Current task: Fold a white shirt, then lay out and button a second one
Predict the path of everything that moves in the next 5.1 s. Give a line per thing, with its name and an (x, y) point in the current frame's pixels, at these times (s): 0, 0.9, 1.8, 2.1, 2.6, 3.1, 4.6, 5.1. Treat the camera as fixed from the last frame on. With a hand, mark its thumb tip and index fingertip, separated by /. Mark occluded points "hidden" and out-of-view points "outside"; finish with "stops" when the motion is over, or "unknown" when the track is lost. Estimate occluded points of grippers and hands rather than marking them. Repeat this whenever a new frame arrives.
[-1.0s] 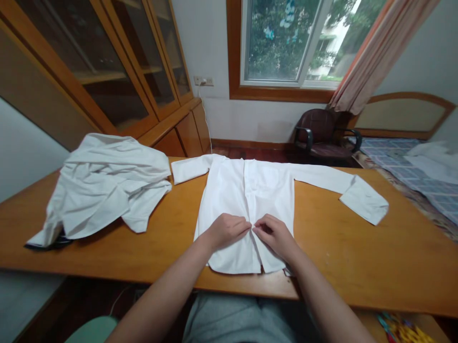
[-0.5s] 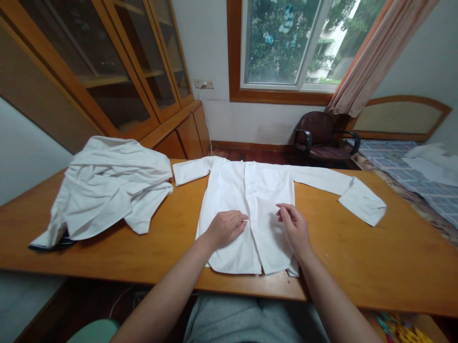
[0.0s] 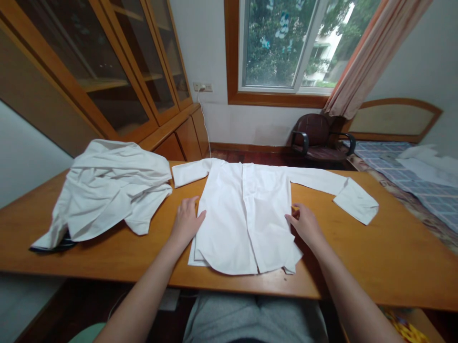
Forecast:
white button-up shirt: (248, 205) (243, 204) (243, 205) (242, 206) (242, 206) (243, 205) (244, 197) (244, 196)
left hand: (203, 211)/(200, 199) (200, 216)/(195, 204) (210, 210)/(213, 198) (242, 204)/(241, 192) (212, 216)/(213, 203) (226, 219)/(227, 208) (184, 240)/(187, 244) (178, 237)/(182, 232)
right hand: (288, 215)/(291, 207) (293, 214)/(295, 205) (285, 208)/(284, 198) (254, 207)/(257, 194) (286, 215)/(286, 205) (278, 213)/(276, 203) (288, 216)/(284, 208) (288, 215)/(283, 208)

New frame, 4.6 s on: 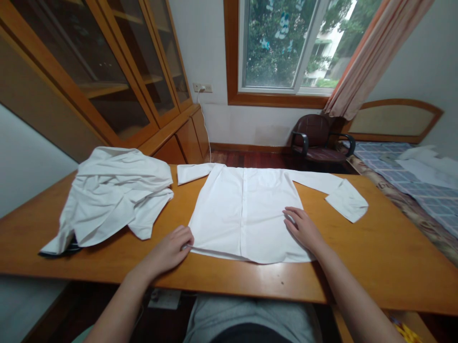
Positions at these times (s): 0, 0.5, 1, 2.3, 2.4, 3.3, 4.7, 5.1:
white button-up shirt: (244, 201) (243, 201) (243, 201) (243, 201) (243, 201) (244, 201) (244, 205) (244, 216)
left hand: (186, 245)/(189, 249) (180, 243)/(184, 238) (170, 244)/(180, 240) (234, 255)/(232, 259) (232, 244)/(232, 249) (232, 233)/(234, 236) (221, 210)/(218, 199) (219, 226)/(216, 212)
right hand: (287, 220)/(282, 213) (286, 220)/(282, 213) (287, 219)/(282, 212) (252, 256)/(252, 249) (249, 257)/(243, 247) (246, 252)/(240, 247) (276, 208)/(277, 211) (280, 225)/(280, 227)

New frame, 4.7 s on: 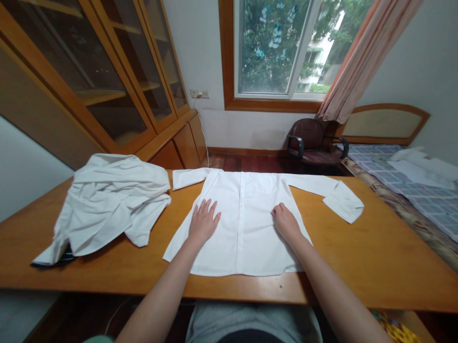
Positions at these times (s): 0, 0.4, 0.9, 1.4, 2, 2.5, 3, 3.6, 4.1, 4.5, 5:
white button-up shirt: (241, 209) (241, 220) (242, 230) (242, 231) (247, 238) stops
left hand: (219, 214)/(216, 203) (217, 230)/(214, 216) (216, 238)/(211, 234) (231, 213)/(230, 202) (230, 230)/(229, 216) (232, 222)/(232, 209) (232, 208)/(229, 195) unknown
right hand: (273, 211)/(274, 214) (278, 228)/(277, 230) (258, 213)/(256, 205) (254, 219)/(252, 207) (261, 235)/(257, 221) (256, 220)/(253, 211) (243, 210)/(243, 198) (258, 206)/(259, 196) (265, 202)/(264, 195) stops

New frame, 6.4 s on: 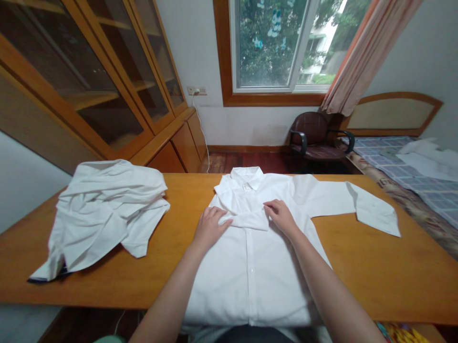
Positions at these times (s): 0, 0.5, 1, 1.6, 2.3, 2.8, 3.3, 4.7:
white button-up shirt: (250, 243) (248, 243) (248, 243) (244, 243) (242, 243) stops
left hand: (230, 220)/(226, 215) (219, 224)/(222, 224) (203, 220)/(210, 217) (193, 211)/(199, 206) (187, 208)/(189, 201) (194, 212)/(205, 206) (222, 192)/(227, 191) (222, 193)/(219, 194)
right hand: (265, 207)/(263, 207) (252, 196)/(252, 198) (288, 226)/(289, 234) (275, 216)/(265, 199) (272, 212)/(269, 208) (297, 222)/(297, 221) (305, 244)/(306, 244) (289, 248)/(286, 247)

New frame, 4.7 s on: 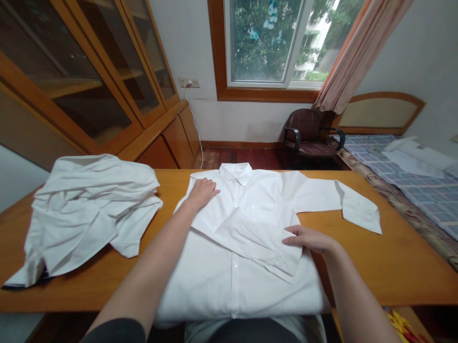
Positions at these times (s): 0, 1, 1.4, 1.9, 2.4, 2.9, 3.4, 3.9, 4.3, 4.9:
left hand: (218, 190)/(214, 190) (273, 242)/(269, 235) (259, 225)/(261, 227) (253, 216)/(250, 223) (253, 216)/(251, 224) (254, 217)/(251, 221) (261, 225)/(256, 224) (258, 222)/(253, 218) (256, 220)/(252, 217) (253, 217)/(251, 219)
right hand: (285, 243)/(282, 242) (270, 212)/(272, 209) (274, 215)/(276, 207) (279, 241)/(273, 222) (266, 222)/(265, 223) (263, 219)/(266, 218) (264, 215)/(265, 215) (261, 222)/(260, 214) (262, 222)/(261, 218) (260, 220)/(258, 220)

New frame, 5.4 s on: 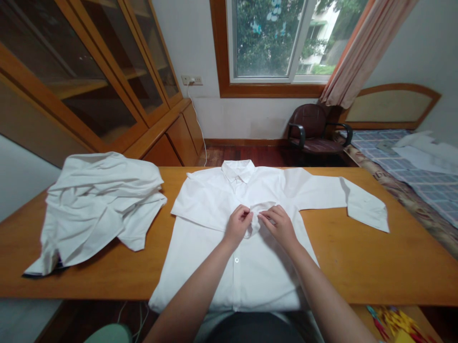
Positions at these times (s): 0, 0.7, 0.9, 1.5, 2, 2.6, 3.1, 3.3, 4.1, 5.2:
right hand: (260, 216)/(258, 217) (261, 217)/(258, 216) (261, 217)/(257, 217) (261, 216)/(258, 217) (261, 215)/(261, 206) (264, 218)/(263, 221) (263, 220)/(261, 218) (263, 219)/(261, 217) stops

